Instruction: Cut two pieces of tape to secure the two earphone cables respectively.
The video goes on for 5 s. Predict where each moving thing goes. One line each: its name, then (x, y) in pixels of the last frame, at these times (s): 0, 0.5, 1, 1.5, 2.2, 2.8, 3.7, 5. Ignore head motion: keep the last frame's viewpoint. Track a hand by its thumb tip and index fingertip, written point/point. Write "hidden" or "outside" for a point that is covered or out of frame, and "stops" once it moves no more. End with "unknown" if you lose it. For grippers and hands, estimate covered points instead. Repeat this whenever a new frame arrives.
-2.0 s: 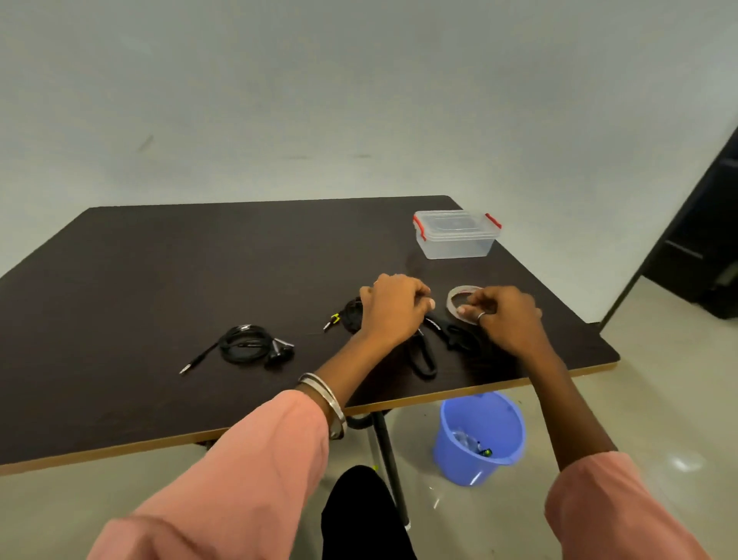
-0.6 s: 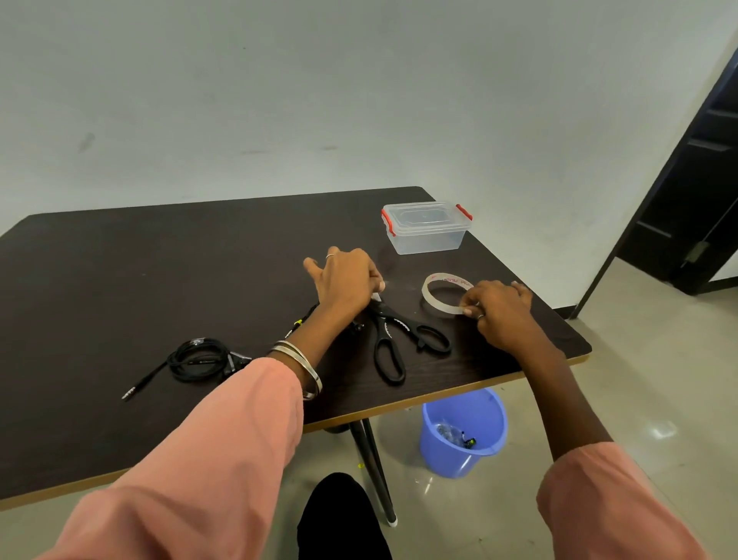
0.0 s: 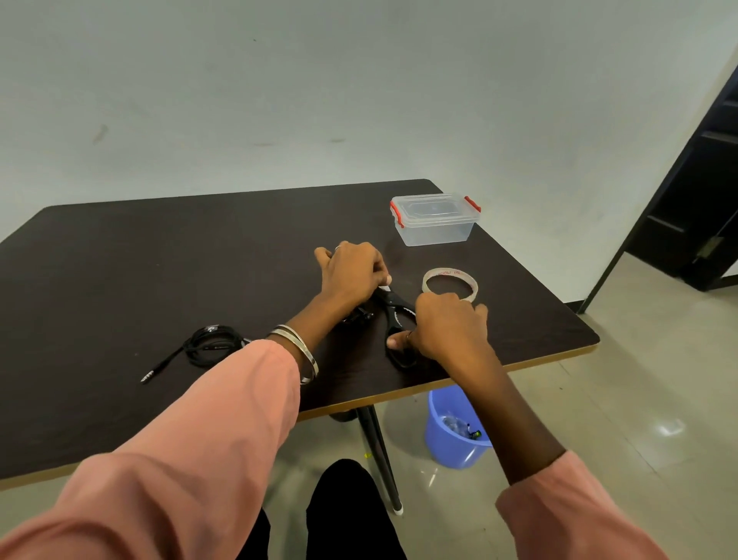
black scissors: (398, 318) (451, 329) (466, 293) (448, 278) (444, 277) (443, 276) (428, 307) (487, 310)
small piece of clear tape: hidden hidden hidden hidden hidden (389, 275) (348, 253) (340, 278)
left hand: (383, 269)/(384, 275) (385, 272)/(387, 277) (385, 266)/(390, 269) (388, 270)/(392, 264) (390, 271)/(393, 265) (384, 267)/(387, 264) (343, 258)/(353, 248) (336, 282)/(336, 262)
right hand: (387, 336)/(421, 317) (482, 347)/(505, 329) (487, 339)/(508, 290) (480, 286)/(474, 235) (477, 278)/(463, 237) (484, 279)/(478, 237) (425, 325)/(463, 327) (341, 272)/(338, 292)

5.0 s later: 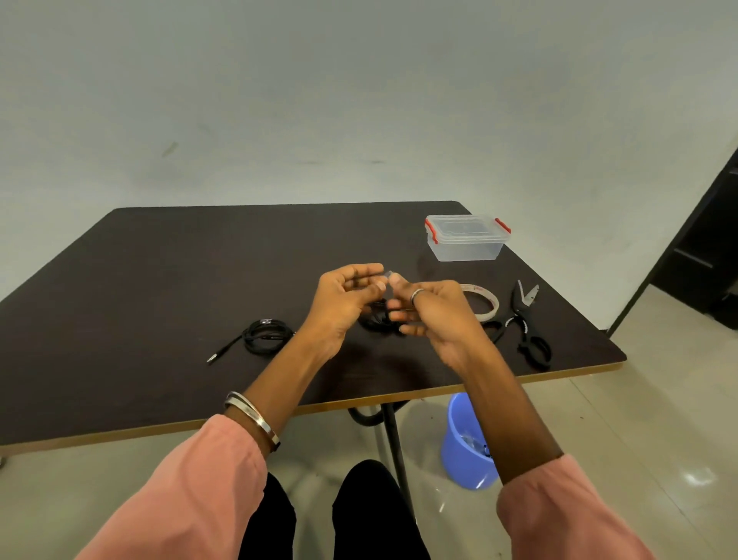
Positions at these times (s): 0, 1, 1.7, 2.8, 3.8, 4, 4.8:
coiled black earphones with yellow plug: (379, 320) (381, 315) (385, 312) (381, 299) (380, 313) stops
small piece of clear tape: (387, 282) (404, 266) (394, 280) (384, 284) (386, 292) stops
left hand: (383, 286)/(383, 268) (378, 289)/(375, 291) (379, 290)/(382, 295) (376, 279)/(380, 278) (381, 287)/(384, 284) stops
right hand: (391, 276)/(386, 295) (414, 257)/(410, 267) (415, 269)/(401, 276) (395, 273)/(387, 264) (376, 302)/(387, 276) (376, 300)/(386, 267) (392, 296)/(406, 276)

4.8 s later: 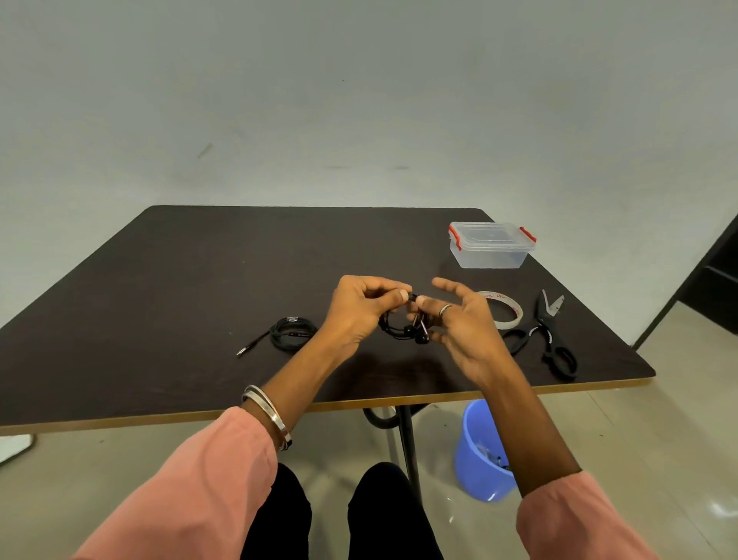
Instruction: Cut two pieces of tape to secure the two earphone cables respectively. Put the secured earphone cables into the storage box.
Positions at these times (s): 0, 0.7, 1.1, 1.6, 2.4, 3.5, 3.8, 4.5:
coiled black earphones with yellow plug: (404, 320) (409, 329) (407, 332) (397, 326) (397, 324) (393, 337) stops
clear plastic box with red latches: (491, 251) (491, 251) (491, 251) (491, 251) (491, 251) (491, 251) (491, 251) (430, 244)
clear plastic lid: (491, 234) (491, 234) (491, 234) (491, 234) (491, 234) (491, 234) (491, 234) (430, 228)
small piece of clear tape: (412, 298) (415, 306) (409, 306) (404, 304) (394, 305) hidden hidden hidden
left hand: (404, 295)/(410, 287) (409, 304)/(400, 281) (404, 304)/(401, 296) (396, 300)/(395, 296) (385, 302)/(387, 295) (403, 247)/(408, 247) (450, 239)/(457, 241) (399, 220)/(395, 230)
right hand: (418, 300)/(432, 281) (415, 291)/(427, 271) (413, 304)/(430, 257) (409, 323)/(415, 270) (404, 304)/(401, 304) (495, 236)/(491, 246) (527, 232)/(547, 237) (465, 236)/(474, 240)

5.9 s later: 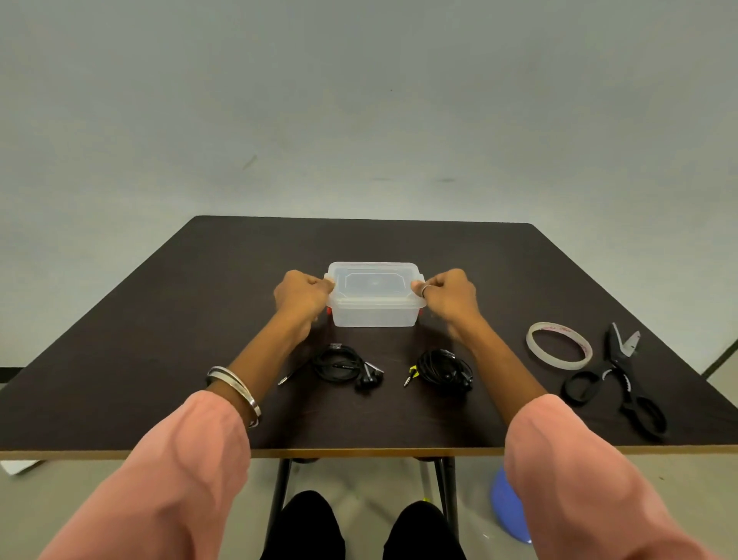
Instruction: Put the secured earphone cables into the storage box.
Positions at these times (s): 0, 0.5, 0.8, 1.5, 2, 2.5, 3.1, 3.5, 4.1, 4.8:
coiled black earphones with yellow plug: (443, 371) (443, 371) (443, 371) (443, 369) (439, 341) (392, 263) (383, 297) (389, 297) (389, 297) hidden
coiled black earphones with silver plug: (341, 365) (341, 365) (341, 365) (341, 365) (340, 352) (323, 258) (333, 261) (367, 244) (383, 282) (394, 288)
clear plastic lid: (375, 283) (401, 242) (468, 260) (472, 302) stops
left hand: (328, 276)/(330, 290) (337, 250)/(335, 240) (341, 269)/(351, 264) (336, 327)/(335, 329) (333, 331)/(334, 334) (311, 240)/(312, 238) (321, 246)/(320, 246) (351, 231)/(350, 230) (362, 272)/(359, 273) (402, 249)/(406, 251)
right hand: (416, 282)/(427, 301) (456, 252)/(456, 245) (498, 289)/(494, 283) (440, 353)/(440, 336) (447, 322)/(444, 319) (401, 249)/(397, 250) (390, 287)/(408, 273) (408, 249)/(415, 258) (436, 270)/(435, 281) (482, 275)/(481, 281)

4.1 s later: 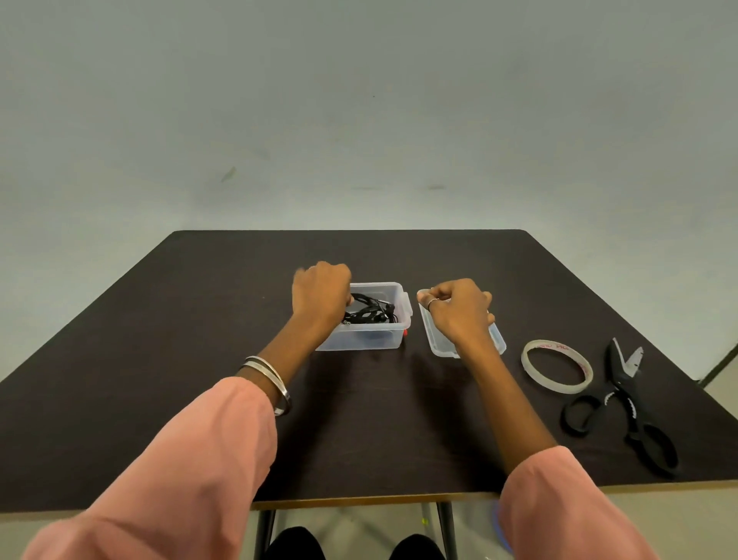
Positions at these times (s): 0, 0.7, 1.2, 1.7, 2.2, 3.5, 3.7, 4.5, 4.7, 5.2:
coiled black earphones with silver plug: (362, 306) (366, 322) (366, 322) (366, 322) (366, 322) hidden hidden hidden hidden hidden
clear plastic box with red latches: (361, 319) (361, 319) (361, 319) (361, 319) (361, 319) (361, 319) (361, 319) (361, 319) (356, 326) (422, 300)
clear plastic lid: (460, 323) (460, 323) (460, 322) (470, 255) (366, 271) (355, 303) (355, 303) (354, 303) (355, 303) (421, 279)
left hand: (344, 291)/(341, 292) (384, 268)/(388, 270) (431, 343)/(448, 345) (442, 276)/(444, 284) (325, 241)/(329, 252) (309, 299)/(310, 310) (314, 306)/(309, 302) (311, 295)/(302, 311) (312, 295)/(307, 314) (376, 268)/(392, 286)
right hand: (422, 288)/(422, 299) (472, 291)/(471, 297) (486, 329)/(500, 333) (508, 252)/(509, 240) (396, 299)/(397, 271) (401, 295)/(406, 291) (399, 300)/(415, 290) (404, 294)/(414, 313) (402, 293)/(412, 315) (466, 282)/(467, 277)

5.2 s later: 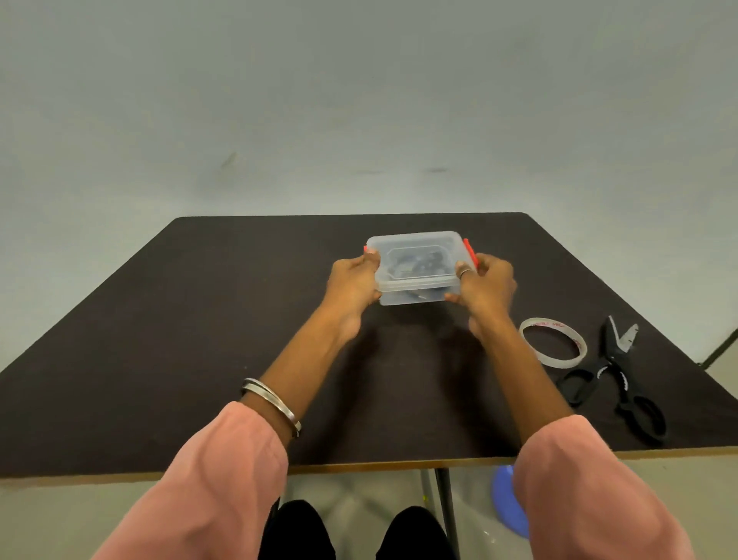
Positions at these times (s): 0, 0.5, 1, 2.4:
roll of clear tape: (552, 343) (552, 343) (552, 343) (573, 343)
black scissors: (612, 373) (612, 373) (612, 373) (646, 358)
clear plastic box with red latches: (420, 278) (543, 270) stops
clear plastic lid: (419, 257) (543, 250) (548, 254) (548, 254)
left hand: (374, 247)/(390, 265) (477, 223)/(507, 255) (515, 236)/(509, 253) (593, 365)/(554, 299)
right hand: (464, 261)/(465, 256) (585, 253)/(598, 252) (599, 253)/(620, 253) (616, 341)/(625, 332)

